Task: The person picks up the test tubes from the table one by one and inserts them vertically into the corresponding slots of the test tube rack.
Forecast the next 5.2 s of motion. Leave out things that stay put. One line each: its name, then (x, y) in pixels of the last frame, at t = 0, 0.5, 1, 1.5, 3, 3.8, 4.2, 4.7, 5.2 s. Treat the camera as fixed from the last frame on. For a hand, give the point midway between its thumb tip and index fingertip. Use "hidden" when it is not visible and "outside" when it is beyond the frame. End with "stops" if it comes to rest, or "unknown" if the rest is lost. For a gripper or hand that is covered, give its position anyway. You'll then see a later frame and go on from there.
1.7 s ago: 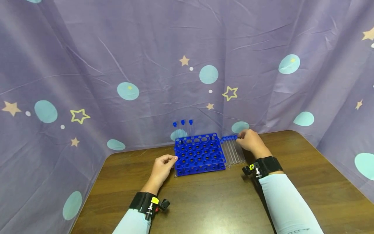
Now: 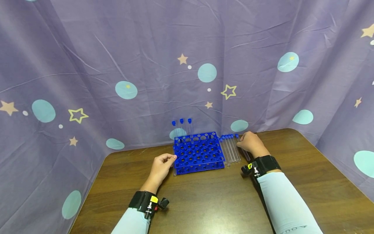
clear test tube with blue cap: (244, 150) (244, 149) (243, 148) (242, 144) (239, 128) (228, 125) (210, 122) (202, 122) (200, 127)
right hand: (237, 145) (237, 145) (237, 144) (234, 139) (236, 125) (224, 122) (206, 119) (198, 118) (195, 123)

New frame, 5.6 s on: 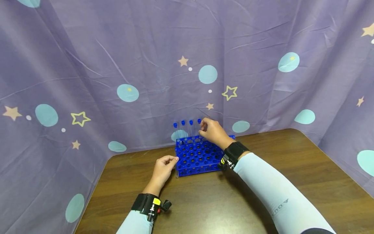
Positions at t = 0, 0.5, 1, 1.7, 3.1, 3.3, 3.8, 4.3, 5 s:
right hand: (196, 129) (197, 131) (201, 131) (220, 135) (232, 140) (232, 141) (232, 143) (232, 143) (235, 146)

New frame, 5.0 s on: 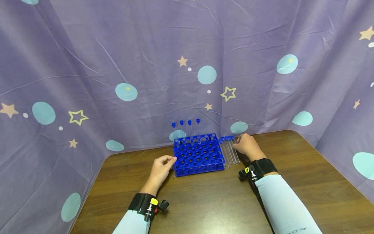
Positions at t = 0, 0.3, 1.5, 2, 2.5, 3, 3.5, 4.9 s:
clear test tube with blue cap: (240, 150) (240, 150) (238, 147) (236, 139) (233, 133) (229, 129) (225, 128) (206, 127)
right hand: (233, 146) (234, 147) (233, 143) (230, 135) (227, 128) (224, 125) (220, 125) (202, 124)

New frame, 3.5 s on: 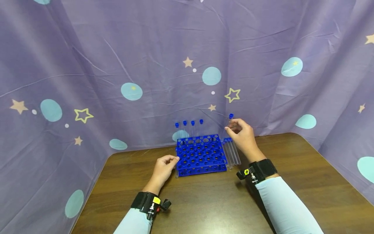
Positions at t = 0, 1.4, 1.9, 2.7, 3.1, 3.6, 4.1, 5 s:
clear test tube with blue cap: (228, 129) (210, 127) (209, 132) stops
right hand: (223, 126) (206, 125) (205, 129) (206, 131) (210, 130) (222, 133) (229, 138) (231, 145)

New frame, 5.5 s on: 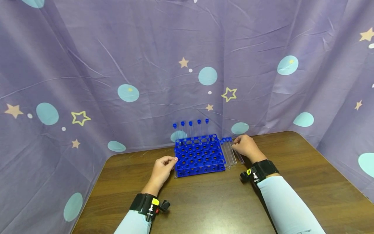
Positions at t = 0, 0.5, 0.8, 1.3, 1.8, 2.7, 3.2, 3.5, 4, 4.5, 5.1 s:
clear test tube with blue cap: (238, 151) (239, 151) (239, 151) (239, 152) (238, 147) (234, 138) (234, 134) (233, 132) (230, 130) (218, 124) (215, 130)
right hand: (230, 145) (231, 148) (231, 148) (231, 147) (231, 143) (229, 133) (230, 129) (229, 128) (227, 126) (215, 121) (211, 126)

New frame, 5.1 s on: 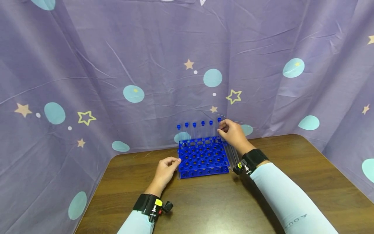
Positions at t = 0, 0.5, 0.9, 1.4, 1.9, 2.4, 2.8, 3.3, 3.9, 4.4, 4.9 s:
left hand: (177, 162) (177, 161) (177, 161) (177, 161) (177, 161) (177, 161) (176, 161) (176, 161) (167, 155) (171, 156) (173, 157)
right hand: (215, 128) (214, 130) (215, 132) (214, 133) (218, 137) (217, 145) stops

